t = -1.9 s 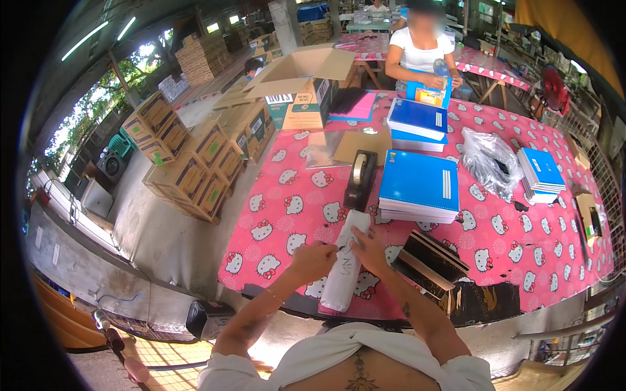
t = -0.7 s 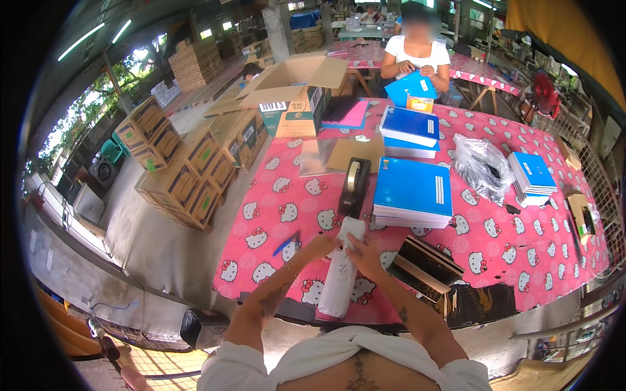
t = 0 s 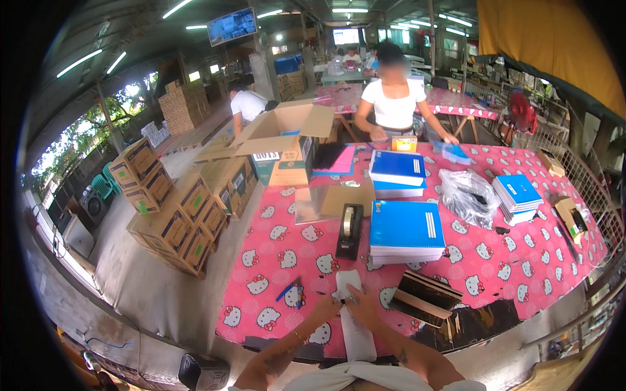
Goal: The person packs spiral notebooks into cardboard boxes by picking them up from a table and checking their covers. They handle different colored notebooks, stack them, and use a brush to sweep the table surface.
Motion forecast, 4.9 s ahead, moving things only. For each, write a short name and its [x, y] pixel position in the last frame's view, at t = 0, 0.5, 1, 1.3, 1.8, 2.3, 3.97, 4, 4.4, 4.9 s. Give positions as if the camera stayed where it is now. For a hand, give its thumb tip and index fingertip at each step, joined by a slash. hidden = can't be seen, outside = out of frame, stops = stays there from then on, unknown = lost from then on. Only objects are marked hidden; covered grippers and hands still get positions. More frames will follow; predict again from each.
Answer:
white paper wrapper: [355, 318] [356, 314] [379, 299] [376, 298] [368, 301] [385, 304] [342, 300] [343, 300] [321, 313] [259, 340]
bundle of black spiral coils: hidden [363, 296] [381, 271] [377, 280] [367, 291] [387, 294] [381, 256] [381, 256] [343, 263] [340, 294]
left hand: [342, 304]/[336, 310] [350, 296]/[353, 301] [328, 285]/[330, 289] [356, 276]/[354, 274] [346, 288]/[340, 282] [293, 257]/[296, 260] [312, 315]/[319, 312] [310, 316]/[316, 313] [296, 339]/[297, 336] [240, 358]/[231, 354]
right hand: [346, 301]/[349, 285] [351, 300]/[359, 286] [389, 282]/[375, 280] [380, 287]/[377, 276] [372, 290]/[374, 285] [395, 302]/[369, 294] [377, 271]/[366, 260] [375, 270]/[364, 258] [339, 271]/[329, 270] [351, 277]/[357, 277]

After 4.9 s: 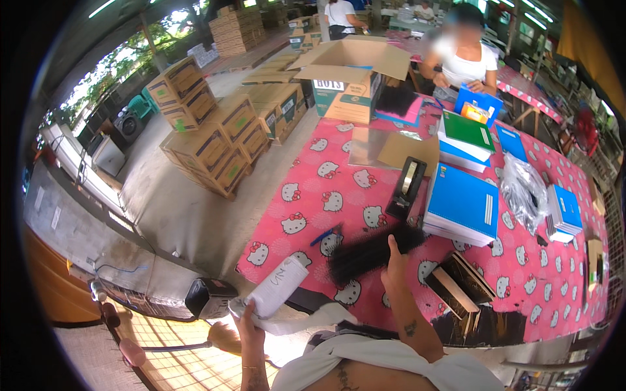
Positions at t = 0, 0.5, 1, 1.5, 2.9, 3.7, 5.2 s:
white paper wrapper: [277, 287] [283, 241] [378, 279] [308, 303] hidden hidden hidden
bundle of black spiral coils: [374, 252] [374, 254] [372, 252] [372, 252] [372, 252] [372, 252] [371, 239]
left hand: [252, 305]/[243, 298] [243, 255]/[245, 245] [344, 300]/[326, 285] [324, 318]/[313, 316] [158, 277]/[155, 281] [377, 212]/[368, 200] [370, 253]/[357, 219]
right hand: [391, 238]/[395, 238] [394, 269]/[415, 270] [373, 288]/[350, 278] [352, 306]/[326, 302] [278, 277]/[278, 275] [393, 292]/[396, 284] [390, 264]/[392, 254]

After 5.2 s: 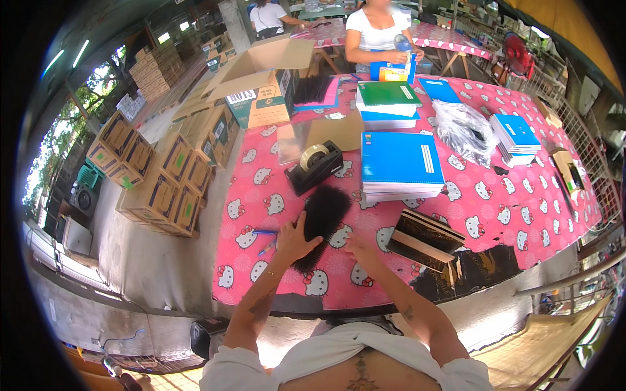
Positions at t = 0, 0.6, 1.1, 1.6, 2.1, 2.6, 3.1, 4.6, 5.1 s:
blue-handled pliers: [267, 239] [267, 239] [267, 239] [267, 239] [267, 239] [267, 239] hidden [262, 242] [246, 253]
black and brown cardboard notebook holder: [425, 239] [406, 262] [402, 261] [411, 258] [411, 258] [411, 258] [411, 258] [417, 270] [419, 267]
light blue notebook: [401, 158] [401, 158] [398, 155] [406, 152] [401, 153] [402, 157] [443, 151] [421, 243] [425, 240]
left hand: [324, 241]/[301, 213] [403, 188]/[407, 170] [394, 186]/[394, 175] [399, 174]/[398, 170] [395, 168]/[390, 169] [403, 164]/[397, 167] [421, 138]/[431, 122] [281, 218]/[279, 216] [257, 251]/[249, 249]
right hand: [347, 244]/[347, 234] [418, 258]/[422, 247] [416, 260]/[418, 245] [440, 207]/[441, 196] [433, 183]/[441, 172] [442, 168]/[444, 165] [462, 171]/[476, 151] [439, 256]/[446, 246] [460, 252]/[473, 233]

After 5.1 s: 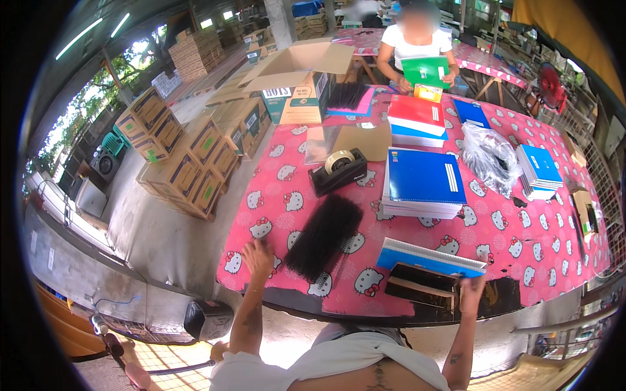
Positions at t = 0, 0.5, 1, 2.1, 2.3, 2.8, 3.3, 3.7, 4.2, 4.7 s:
blue-handled pliers: [256, 244] [261, 256] stops
single black spiral coil: hidden hidden hidden hidden [356, 248] [367, 255] [367, 246] [369, 243] [369, 250] [373, 246]
left hand: [267, 245]/[260, 241] [326, 217]/[319, 218] [342, 227]/[338, 221] [312, 255]/[324, 241] [329, 253]/[334, 235] [360, 247]/[354, 227] [373, 254]/[374, 244] [377, 252]/[377, 242] [381, 249]/[382, 236] [381, 248]/[385, 237]
right hand: [464, 277]/[479, 260] [403, 250]/[408, 242] [404, 253]/[409, 240] [445, 266]/[463, 251] [451, 267]/[470, 252] [392, 251]/[393, 238] [394, 248]/[395, 243] [393, 247]/[394, 243] [395, 253]/[394, 244] [395, 253]/[397, 246]

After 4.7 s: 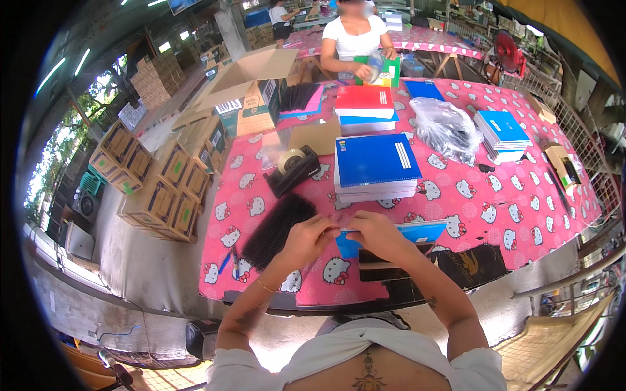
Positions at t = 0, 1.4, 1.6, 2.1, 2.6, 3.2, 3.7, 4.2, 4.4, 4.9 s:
light blue notebook: [391, 238] [390, 238] [393, 238] [391, 232] [390, 232] [395, 233] [397, 233] [403, 237] [401, 239] [378, 240]
single black spiral coil: [328, 233] [327, 232] [341, 229] [339, 223] [345, 223] [356, 225] [363, 226] [383, 230] [385, 229] [361, 227]
left hand: [335, 234]/[337, 222] [334, 237]/[333, 227] [346, 234]/[344, 222] [353, 242]/[333, 220] [338, 225]/[336, 217] [361, 225]/[335, 198] [373, 230]/[348, 200] [377, 238]/[373, 227] [370, 238]/[368, 228] [385, 265]/[368, 235]
right hand: [351, 237]/[351, 229] [359, 236]/[355, 223] [381, 236]/[376, 227] [378, 228]/[373, 223] [375, 227]/[372, 222] [376, 231]/[372, 225] [375, 233]/[370, 223] [418, 241]/[412, 223] stops

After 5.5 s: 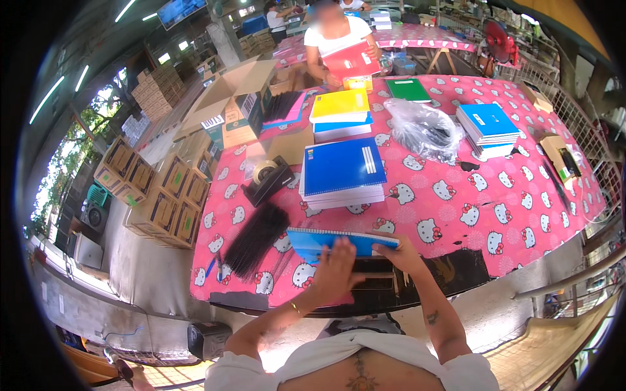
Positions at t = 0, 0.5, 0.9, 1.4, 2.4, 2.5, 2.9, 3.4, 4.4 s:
blue-handled pliers: [215, 266] [215, 266] [215, 266] [215, 266] [237, 266] [280, 283] [308, 274] [300, 275] [289, 276]
light blue notebook: [342, 244] [342, 242] [344, 241] [348, 246] [352, 253] [349, 253] [356, 257] [366, 242] [459, 231]
single black spiral coil: [331, 232] [338, 231] [340, 230] [348, 238] [366, 239] [364, 238] [366, 243] [377, 230] [433, 232]
left hand: [364, 260]/[349, 226] [375, 256]/[359, 220] [388, 253]/[376, 214] [322, 261]/[305, 238] [242, 271]/[245, 265] [268, 277]/[279, 274] [295, 266]/[313, 264] [296, 274]/[297, 260] [340, 186]/[342, 179]
right hand: [377, 246]/[373, 235] [375, 246]/[371, 237] [377, 250]/[371, 239] [376, 258]/[378, 248] [329, 242]/[325, 231] [325, 244]/[324, 236] [320, 247]/[322, 242] [363, 235]/[361, 218] [385, 228]/[393, 210]

